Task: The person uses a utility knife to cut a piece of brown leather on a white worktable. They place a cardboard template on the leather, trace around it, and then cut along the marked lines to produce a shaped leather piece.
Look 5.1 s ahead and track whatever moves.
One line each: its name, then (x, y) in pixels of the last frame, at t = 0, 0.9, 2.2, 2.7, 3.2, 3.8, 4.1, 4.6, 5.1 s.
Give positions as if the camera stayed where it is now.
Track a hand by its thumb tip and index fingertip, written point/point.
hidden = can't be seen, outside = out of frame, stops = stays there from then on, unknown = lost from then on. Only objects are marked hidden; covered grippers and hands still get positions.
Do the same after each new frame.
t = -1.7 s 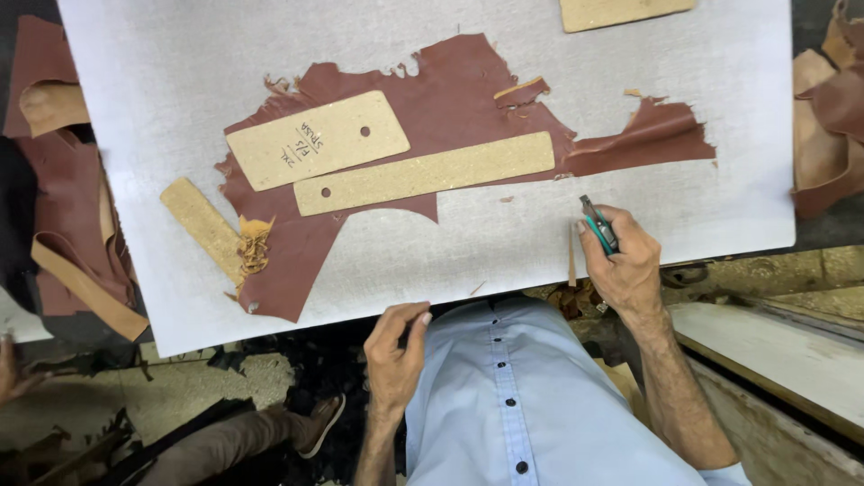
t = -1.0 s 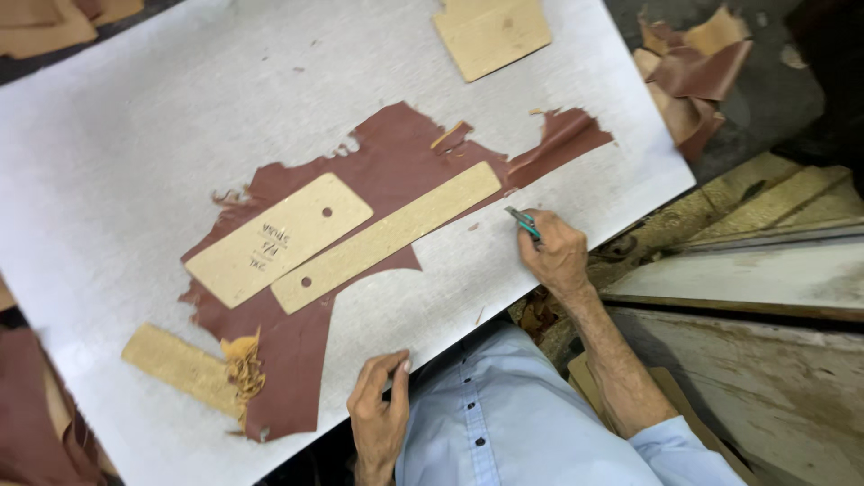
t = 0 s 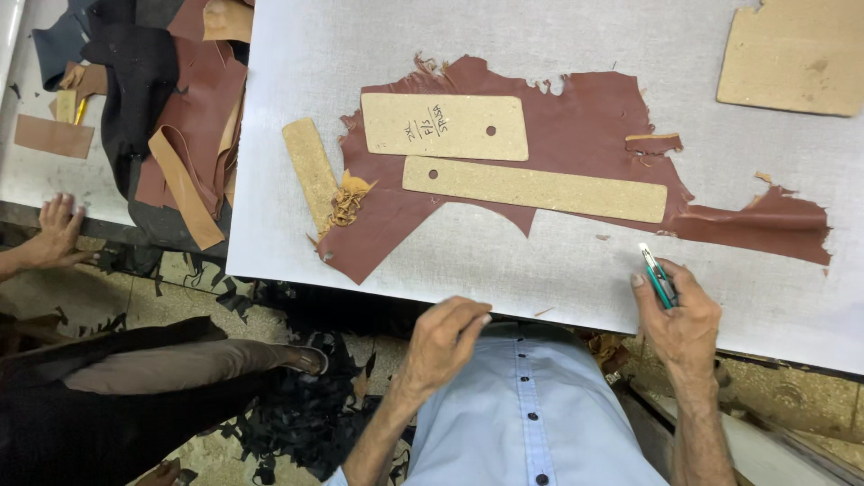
green utility knife: (657, 277) hidden (706, 260) (669, 242) (661, 228) (677, 297) (650, 241) (648, 255) (663, 240)
long narrow cardboard template: (535, 189) (550, 194) (528, 208) (513, 199) (511, 201) (541, 181) stops
left hand: (485, 318)/(487, 308) (472, 175)/(473, 158) (557, 209)/(611, 203) (562, 246)/(631, 211) (574, 243)/(641, 212) (594, 267)/(607, 237) (534, 284)/(512, 248) (473, 345)/(455, 338) (481, 340)/(470, 334)
right hand: (642, 279)/(654, 265) (448, 203)/(436, 190) (652, 254)/(640, 236) (665, 242)/(679, 223) (663, 246)/(671, 224) (673, 285)/(687, 278) (651, 253)/(664, 243) (630, 251)/(638, 242) (640, 233)/(653, 230)

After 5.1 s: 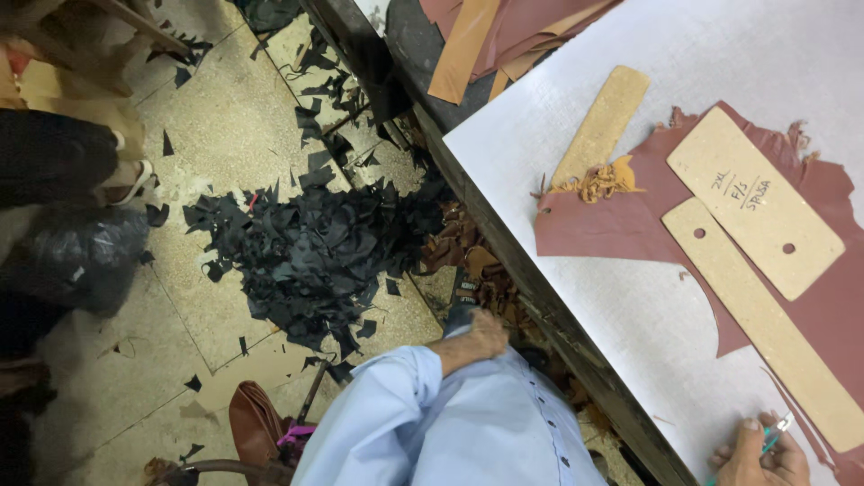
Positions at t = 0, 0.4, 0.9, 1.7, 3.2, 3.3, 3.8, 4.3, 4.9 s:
green utility knife: (765, 441) (770, 436) (741, 414) (759, 415) (768, 323) (741, 268) (735, 246) (685, 220) (790, 362)
long narrow cardboard template: (767, 324) (767, 324) (767, 324) (767, 324) (749, 322) (746, 325) (746, 329) (742, 334) (749, 329)
wide cardboard template marked 2XL: (755, 201) (755, 201) (755, 201) (755, 201) (755, 201) (758, 205) (789, 183) stops
left hand: (517, 359)/(506, 343) (580, 435)/(555, 414) (590, 432)/(580, 420) (502, 358)/(490, 330) (649, 368)/(706, 294) (643, 369)/(701, 296) (639, 382)/(697, 310) (628, 394)/(682, 324) (640, 394)/(706, 319)
right hand: (754, 419)/(761, 424) (740, 401)/(751, 408) (723, 404)/(732, 405) (737, 400)/(746, 399) (761, 328)/(778, 317) (735, 281)/(755, 264) (727, 257)/(741, 235) (682, 248)/(693, 216) (750, 347)/(762, 311)

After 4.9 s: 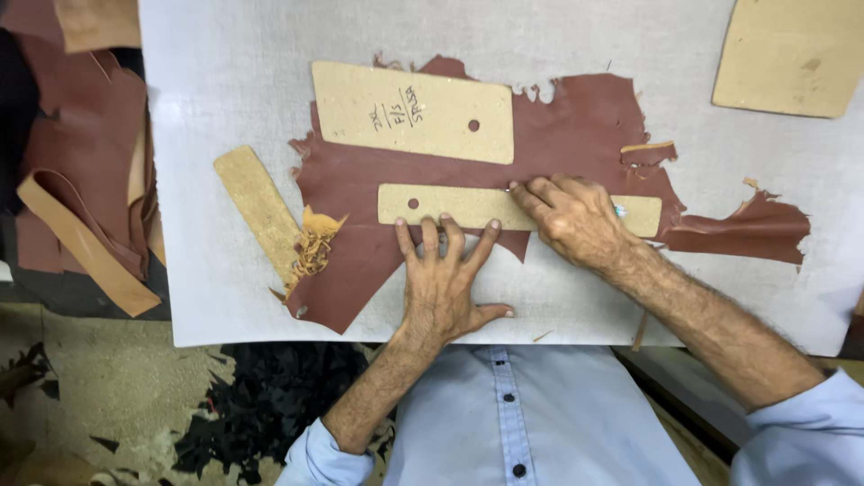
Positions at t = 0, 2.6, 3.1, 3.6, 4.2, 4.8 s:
green utility knife: (567, 198) hidden (520, 215) (549, 259) (396, 228) (453, 279)
left hand: (516, 317)/(496, 224) (452, 268)/(423, 246) (469, 287)/(426, 265) (446, 300)/(429, 272) (465, 179)/(503, 174) (445, 203)/(490, 197)

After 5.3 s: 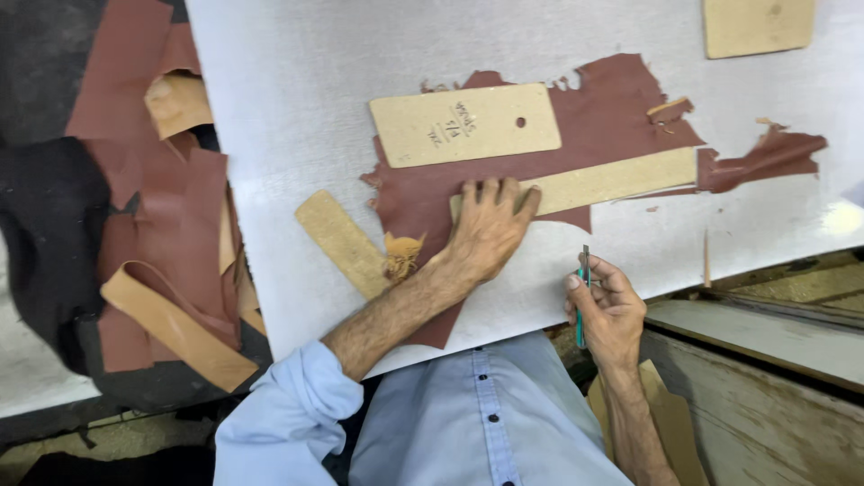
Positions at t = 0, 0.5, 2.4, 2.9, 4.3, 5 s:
green utility knife: (582, 297) (685, 217) hidden (697, 194) (579, 192) (646, 213)
long narrow cardboard template: (574, 188) (590, 275) (575, 275) stops
large ragged brown leather piece: (567, 155) (567, 155) (544, 156) (522, 165) (516, 166) (522, 163)
long brown leather strip: hidden (571, 189) (604, 181) (588, 206) (577, 213) (572, 212)
left hand: (504, 226)/(529, 187) (511, 301)/(511, 247) (508, 219)/(472, 150) (525, 257)/(515, 209) (558, 234)/(564, 214) (533, 252)/(532, 229)
right hand: (570, 279)/(580, 257) (662, 209)/(685, 187) (711, 164)/(720, 159) (671, 191)/(694, 177) (589, 197)/(576, 188) (625, 220)/(641, 193)

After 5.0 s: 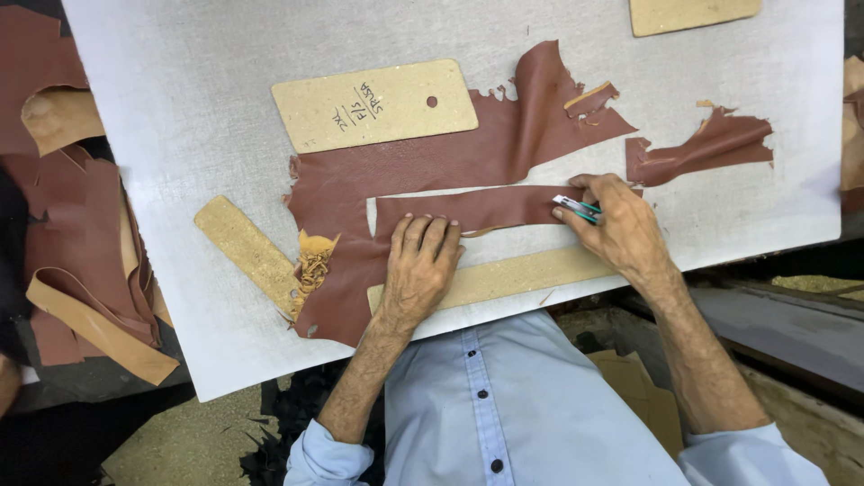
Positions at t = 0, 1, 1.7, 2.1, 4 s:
green utility knife: (581, 208) (529, 189) (533, 198) (540, 197) hidden
left hand: (461, 250)/(458, 227) (473, 249)/(468, 244) (490, 231)/(478, 234) (491, 220)/(490, 200) (543, 183)/(539, 172)
right hand: (559, 216)/(577, 186) (509, 208)/(528, 200) (520, 215)/(532, 191) (530, 208)/(541, 184) unknown

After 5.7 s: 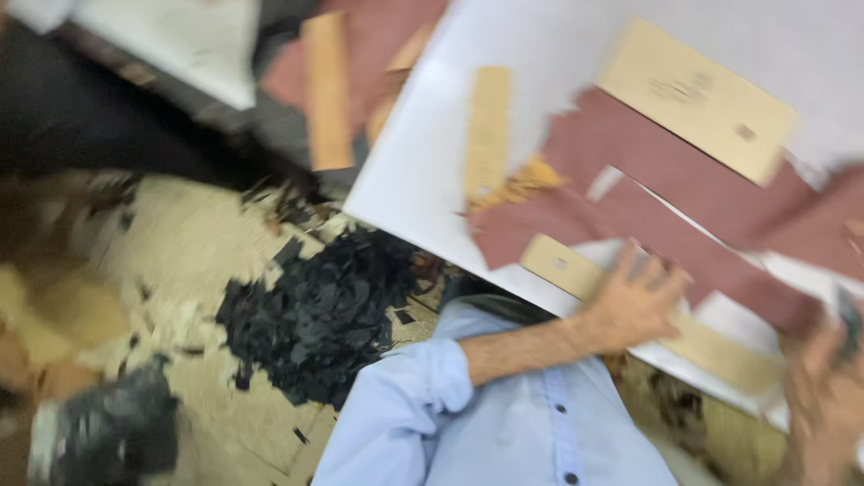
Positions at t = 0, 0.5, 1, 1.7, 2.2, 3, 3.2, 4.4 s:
green utility knife: hidden (741, 327) (703, 302) (703, 306) (773, 350) (716, 240) (706, 227) (610, 229)
long brown leather strip: (702, 257) (702, 257) (702, 257) (702, 257) (702, 257) (702, 258) (706, 256) (717, 270)
left hand: (677, 337)/(680, 290) (657, 329)/(667, 284) (651, 336)/(659, 292) (646, 340)/(655, 294) (615, 313)/(628, 276) (573, 261)/(583, 236) stops

